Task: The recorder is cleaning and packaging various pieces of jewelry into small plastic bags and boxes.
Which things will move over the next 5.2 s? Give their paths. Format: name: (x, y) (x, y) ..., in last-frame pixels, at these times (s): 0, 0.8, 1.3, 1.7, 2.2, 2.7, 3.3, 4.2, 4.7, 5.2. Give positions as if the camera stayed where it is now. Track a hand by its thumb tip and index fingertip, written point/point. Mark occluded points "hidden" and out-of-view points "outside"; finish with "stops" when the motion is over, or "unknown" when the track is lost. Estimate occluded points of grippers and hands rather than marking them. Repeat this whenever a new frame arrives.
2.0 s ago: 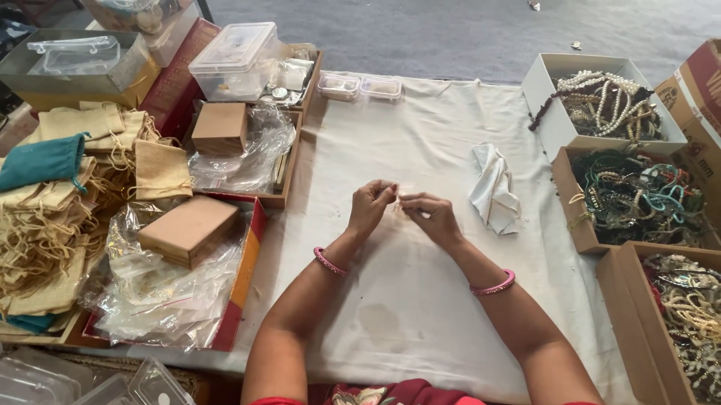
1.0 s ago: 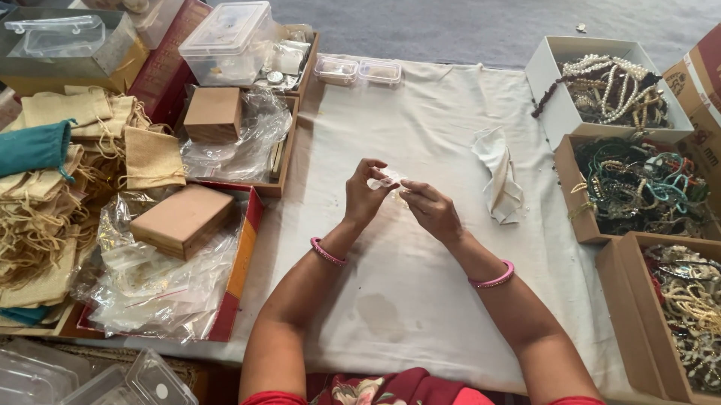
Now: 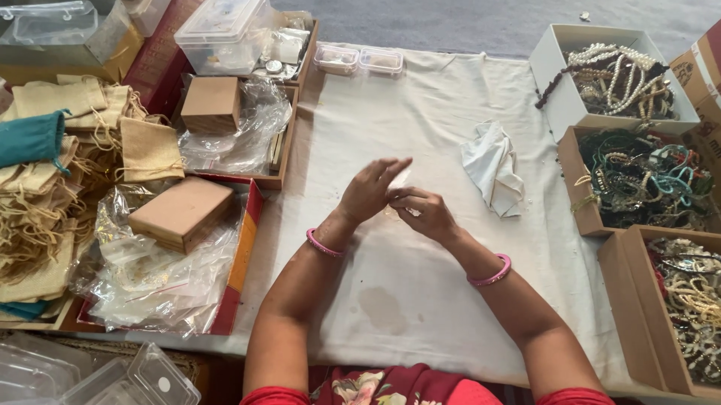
small clear plastic bag: (399, 182) (395, 181) (392, 187) (402, 183) (411, 195) (409, 189) (398, 172) (411, 193) stops
small gold jewelry piece: (390, 211) hidden hidden (415, 178) (410, 191) (408, 192) (408, 198) (408, 205) (407, 203) (415, 206)
left hand: (405, 187)/(407, 158) (393, 185)/(405, 158) (395, 193)/(405, 166) (421, 196)/(410, 166) (412, 195)/(415, 171) (416, 197)/(408, 169) (418, 186)/(409, 159) (403, 182)/(401, 157) (404, 189)/(402, 172) (398, 193)/(407, 192)
right hand: (396, 206)/(392, 203) (396, 216)/(392, 213) (400, 210)/(401, 209) (427, 174)/(429, 170) (418, 186)/(418, 182) (408, 196)/(409, 179) (433, 168)/(427, 157) (414, 178)/(418, 162) (413, 191)/(411, 183) (417, 186)/(414, 180)

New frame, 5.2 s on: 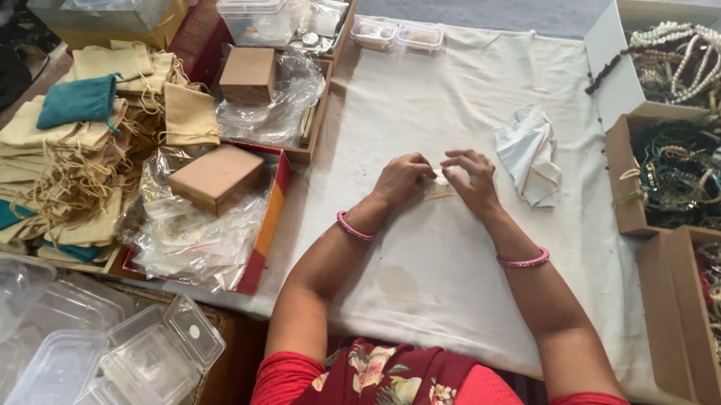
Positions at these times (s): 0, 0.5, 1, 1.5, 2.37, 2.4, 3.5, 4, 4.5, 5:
small clear plastic bag: (439, 185) (438, 184) (437, 177) (434, 183) hidden hidden hidden hidden (425, 174) (434, 168)
beige drawstring pouch: (190, 116) (190, 116) (199, 129) (283, 135) (406, 144) (406, 143) (414, 149) (423, 152) (417, 152) (425, 155)
left hand: (425, 179)/(434, 178) (417, 175)/(421, 170) (196, 105)/(198, 100) (265, 77)/(262, 69) (423, 161)/(425, 148) (423, 161)/(425, 148) (431, 164)/(432, 130) (426, 162)/(431, 139) (435, 193)/(443, 151) (437, 184)/(431, 156)
right hand: (444, 173)/(442, 167) (447, 173)/(452, 166) (451, 172)/(454, 166) (430, 196)/(432, 179) (439, 172)/(434, 163) (442, 167)/(437, 159) (433, 177)/(431, 169) (437, 188)/(427, 176) (434, 176)/(434, 161) (446, 175)/(444, 168)

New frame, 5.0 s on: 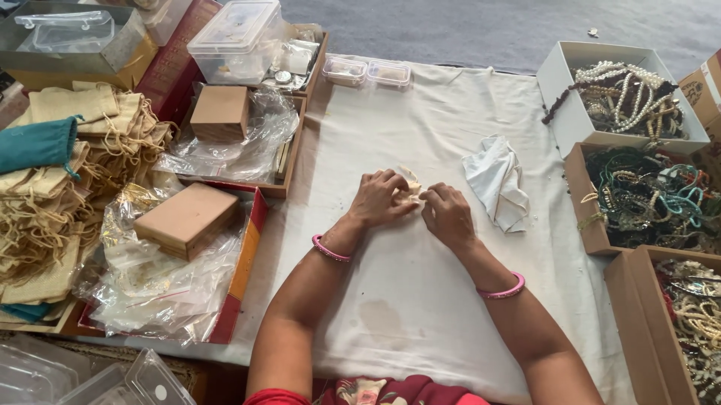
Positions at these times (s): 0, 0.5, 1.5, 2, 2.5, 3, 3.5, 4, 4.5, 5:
beige drawstring pouch: (404, 186) (396, 183) (401, 181) (412, 173) (414, 180) (421, 181) (422, 187) (420, 193) (412, 184) (411, 182)
left hand: (417, 212)/(409, 185) (407, 196)/(401, 192) (408, 191)/(411, 190) (421, 193)/(410, 182) (418, 194)/(409, 194) (416, 199)/(409, 202) (414, 201)/(408, 194) (418, 212)/(414, 197) (400, 206)/(403, 179) (395, 192)/(397, 180)
right hand: (425, 203)/(422, 196) (421, 206)/(419, 205) (414, 210)/(414, 210) (427, 192)/(437, 188) (420, 194)/(431, 189) (424, 203)/(427, 196) (429, 198)/(429, 194) (423, 205)/(427, 194) (432, 199)/(436, 185) (435, 196)/(433, 190)

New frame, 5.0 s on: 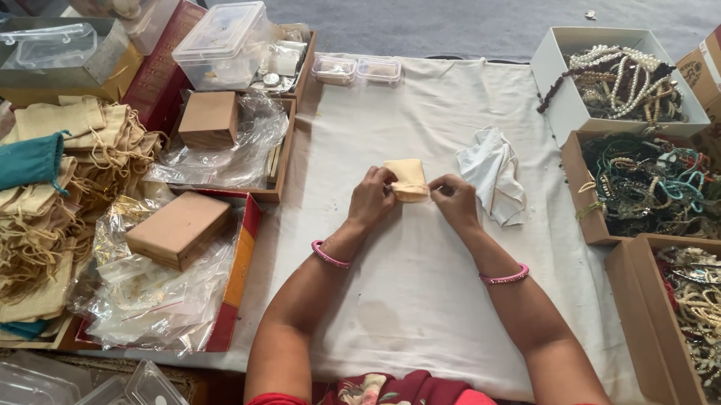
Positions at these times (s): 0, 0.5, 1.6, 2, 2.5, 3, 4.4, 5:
left hand: (391, 191)/(392, 179) (394, 189)/(396, 191) (405, 187)/(401, 187) (411, 189)/(405, 184) (410, 194)/(407, 186) (411, 194)/(407, 186) (414, 184)/(406, 179) (415, 190)/(414, 180)
right hand: (432, 193)/(429, 187) (433, 187)/(423, 188) (412, 196)/(410, 189) (415, 194)/(414, 189) (417, 199)/(412, 191) (417, 191)/(416, 185) (417, 192)/(426, 167) (417, 192)/(423, 188)

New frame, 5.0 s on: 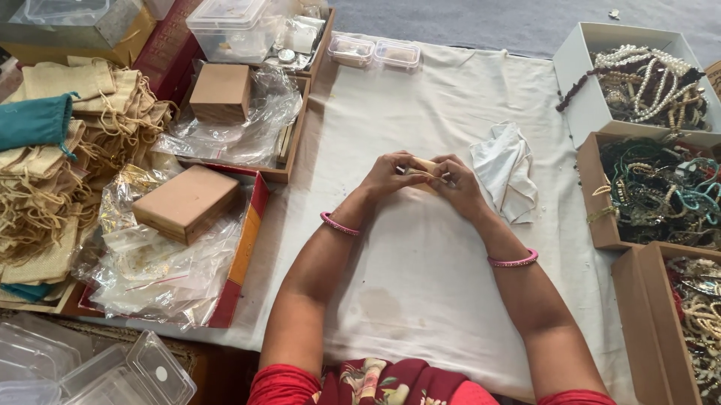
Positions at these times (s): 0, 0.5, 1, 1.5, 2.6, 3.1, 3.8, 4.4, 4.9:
beige drawstring pouch: (422, 173) (423, 176) (427, 172) (422, 174) (420, 177) (424, 176) (416, 162) (385, 182) (392, 185)
small clear plastic box: hidden hidden hidden hidden outside (94, 120) (384, 167) (386, 178) (391, 185)
left hand: (426, 179)/(425, 168) (426, 169)/(425, 153) (423, 167)/(425, 142) (417, 163)/(416, 155) outside (141, 148)/(78, 72) (381, 187)/(364, 146) (393, 203)/(367, 136) (389, 211)/(379, 183)
right hand: (428, 180)/(434, 177) (432, 173)/(433, 155) (429, 177)/(431, 166) (421, 175)/(423, 161) (425, 176)/(429, 161) (428, 176)/(434, 162) (423, 168)/(433, 159) (396, 202)/(393, 188) (406, 191)/(409, 189)

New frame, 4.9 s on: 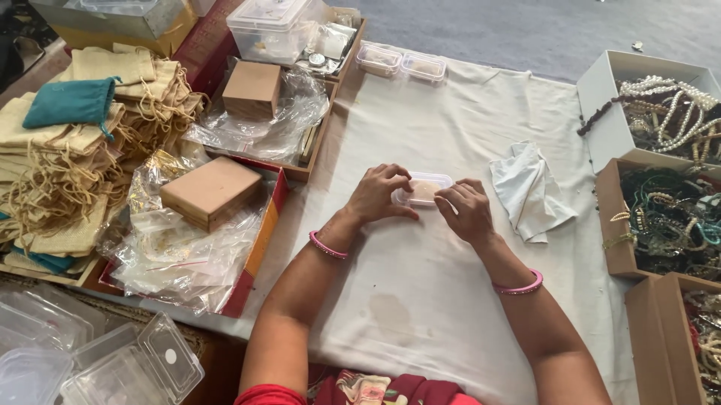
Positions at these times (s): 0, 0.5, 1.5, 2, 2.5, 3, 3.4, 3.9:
beige drawstring pouch: (424, 190) (426, 187) (418, 77) (472, 73) (466, 73) (471, 77) stops
small clear plastic box: (424, 189) (425, 186) (417, 76) (471, 72) (466, 72) (471, 76) stops
left hand: (417, 216)/(408, 188) (414, 208)/(411, 183) (423, 219)/(421, 181) (424, 220)/(421, 183) (425, 218)/(420, 181) (425, 221)/(422, 181) (425, 220)/(421, 181) (436, 216)/(432, 179)
right hand: (435, 197)/(438, 195) (432, 200)/(440, 194) (428, 91)/(432, 88) (473, 94)/(475, 76) (460, 87)/(472, 72) (379, 95)/(386, 67) (377, 97)/(387, 64) (456, 180)/(439, 160)

